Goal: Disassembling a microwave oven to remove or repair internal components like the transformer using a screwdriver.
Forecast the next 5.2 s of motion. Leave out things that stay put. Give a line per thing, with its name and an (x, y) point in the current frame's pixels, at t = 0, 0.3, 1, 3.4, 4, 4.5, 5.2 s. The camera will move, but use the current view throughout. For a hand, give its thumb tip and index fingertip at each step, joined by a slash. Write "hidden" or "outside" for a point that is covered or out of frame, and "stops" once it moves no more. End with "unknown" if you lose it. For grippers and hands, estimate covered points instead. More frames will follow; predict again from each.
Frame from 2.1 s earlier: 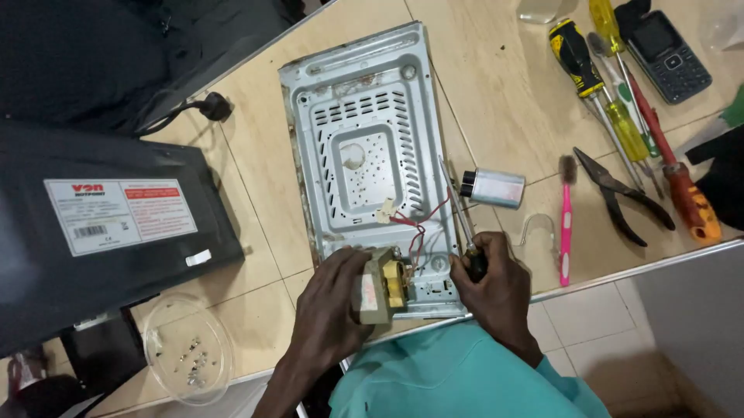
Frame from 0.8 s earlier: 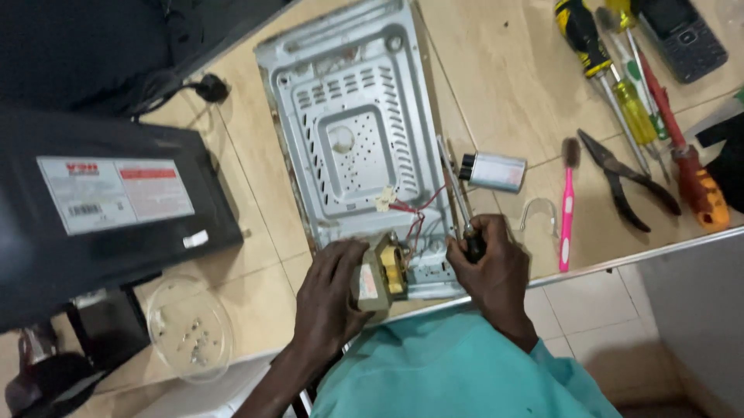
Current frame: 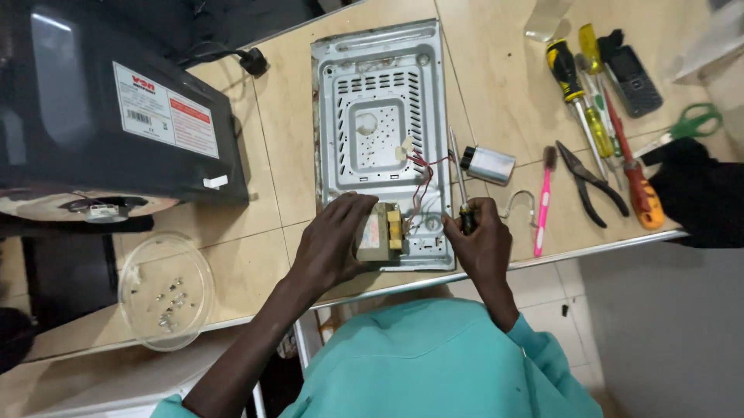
transformer with yellow coils and red wires: (380, 232) (371, 235) (365, 237) (364, 221) (366, 223) (359, 225) (344, 226)
long screwdriver with black and yellow handle: (464, 202) (460, 206) (491, 216) (535, 131) (547, 123) (389, 135) (319, 166)
perforated gray metal base plate: (380, 146) (380, 146) (385, 152) (388, 132) stops
left hand: (370, 268)/(376, 202) (369, 276)/(372, 206) (383, 273)/(325, 254) (365, 220)/(349, 223) (361, 218)/(348, 217) (348, 214)/(342, 213) (329, 217)/(335, 209)
right hand: (449, 219)/(469, 210) (442, 219)/(468, 214) (493, 236)/(501, 219) (547, 84)/(588, 110) (562, 73)/(604, 105) (416, 78)/(421, 66) (327, 142)/(336, 121)

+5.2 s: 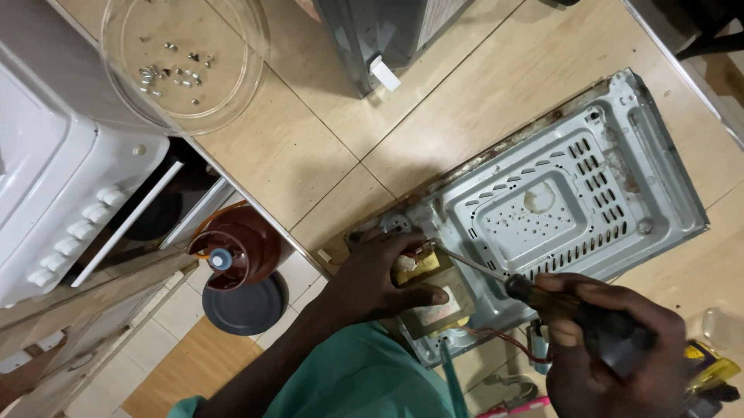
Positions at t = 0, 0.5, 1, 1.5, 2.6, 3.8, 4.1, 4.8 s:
transformer with yellow coils and red wires: (430, 293) (428, 295) (446, 318) (446, 312) (465, 316) (522, 312) (521, 303) (500, 296)
long screwdriver with black and yellow handle: (514, 284) (610, 343) outside (599, 353) (661, 409) (591, 344) (584, 333) (545, 313)
left hand: (442, 298)/(430, 239) (442, 309)/(420, 246) (453, 332)/(429, 277) (454, 314)/(429, 268) (452, 310)/(475, 270) (498, 309)/(507, 280) (496, 298)/(502, 270) (471, 332)/(530, 250)
right hand: (570, 314)/(598, 296) (723, 378)/(677, 339) outside (574, 339)/(569, 346) (627, 382)/(621, 404) (523, 325)/(556, 317) (511, 311)/(568, 307) (485, 319)/(545, 273)

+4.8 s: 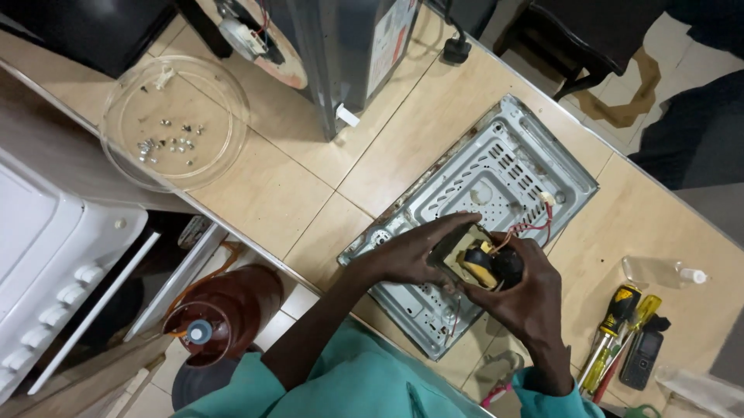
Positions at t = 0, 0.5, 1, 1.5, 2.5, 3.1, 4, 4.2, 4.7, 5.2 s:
transformer with yellow coils and red wires: (470, 259) (478, 260) (490, 262) (485, 254) (486, 256) (481, 249) (485, 258) stops
long screwdriver with black and yellow handle: (505, 265) (506, 269) (563, 378) (438, 359) (430, 299) (423, 291) (428, 302) stops
left hand: (455, 291)/(481, 217) (464, 291)/(494, 219) (460, 278)/(497, 222) (453, 276)/(496, 217) (444, 266)/(503, 221) (440, 258)/(495, 212) (443, 272)/(498, 223) stops
right hand: (464, 284)/(496, 235) (472, 294)/(495, 236) (640, 410)/(623, 396) (420, 388)/(441, 365) (426, 322)/(418, 298) (409, 304)/(412, 297) (417, 316)/(398, 297) (420, 316)/(396, 302) (429, 324)/(409, 307) (428, 335)/(420, 296)

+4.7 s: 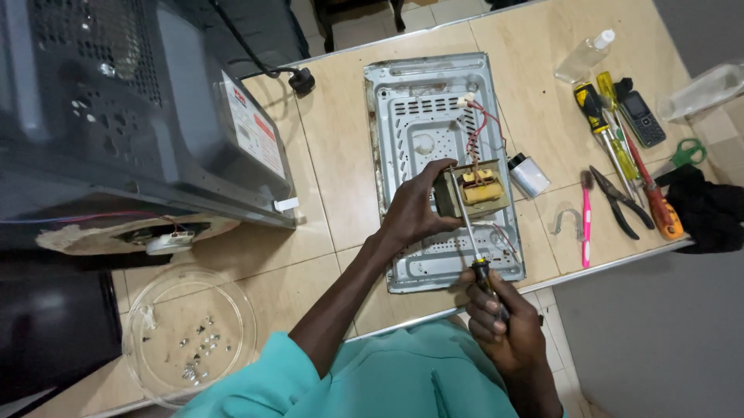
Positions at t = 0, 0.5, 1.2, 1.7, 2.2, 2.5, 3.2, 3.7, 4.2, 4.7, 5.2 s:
right hand: (492, 272)/(467, 277) (499, 280)/(466, 261) (475, 287)/(491, 271) (493, 291)/(479, 294) (499, 291)/(462, 296) (467, 289)/(487, 290) (490, 278)/(490, 284) (496, 285)/(469, 280) (487, 277)/(474, 297) (485, 277)/(472, 293) (492, 277)/(458, 291)

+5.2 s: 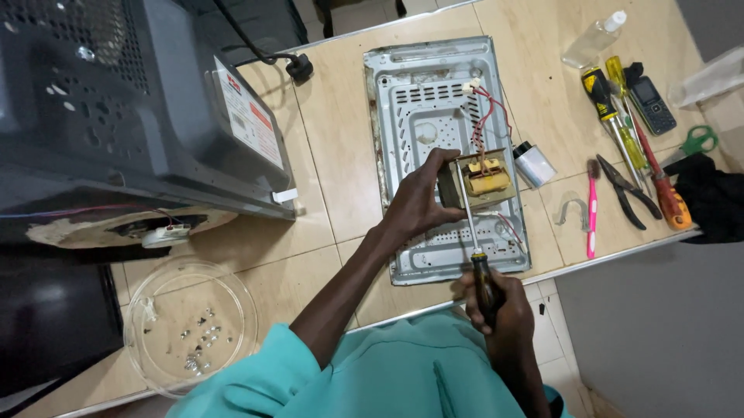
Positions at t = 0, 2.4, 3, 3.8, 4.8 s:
long screwdriver with black and yellow handle: (477, 251) (496, 261) (492, 254) (478, 255) (480, 250)
left hand: (468, 220)/(459, 158) (501, 287)/(509, 290) (503, 278)/(495, 279) (486, 277)/(487, 254) (487, 270)/(483, 256)

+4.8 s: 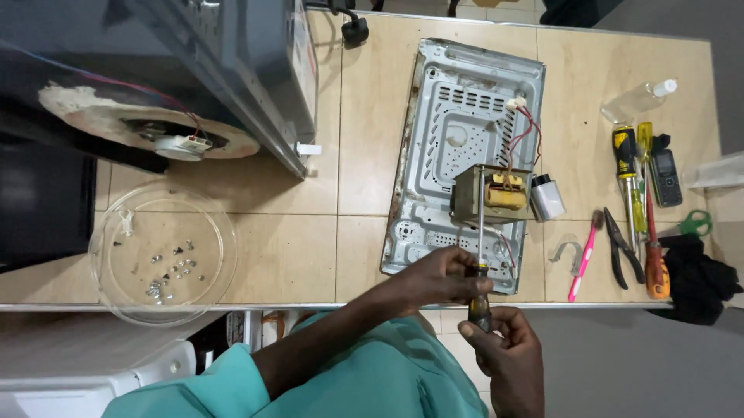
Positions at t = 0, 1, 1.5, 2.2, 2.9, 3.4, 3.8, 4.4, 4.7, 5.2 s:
long screwdriver with black and yellow handle: (480, 262) (478, 263) (480, 263) (482, 264) (479, 268) (475, 280) (484, 295) (503, 329) (506, 314) (563, 334)
left hand: (487, 281)/(481, 269) (493, 284)/(479, 264) (491, 280)/(479, 263) (486, 284)/(474, 263) (485, 280)/(483, 260) (465, 199)/(464, 187) (480, 181)/(497, 176) (434, 185)/(436, 184) (363, 230)/(368, 225) (495, 258)/(493, 161)
right hand: (463, 325)/(482, 320) (452, 321)/(481, 330) (461, 321)/(474, 314) (466, 322)/(464, 317) (471, 324)/(465, 312) (467, 335)/(472, 326) (478, 356)/(480, 342) (498, 378)/(486, 359) (497, 366)/(481, 353) (511, 367)/(516, 350)

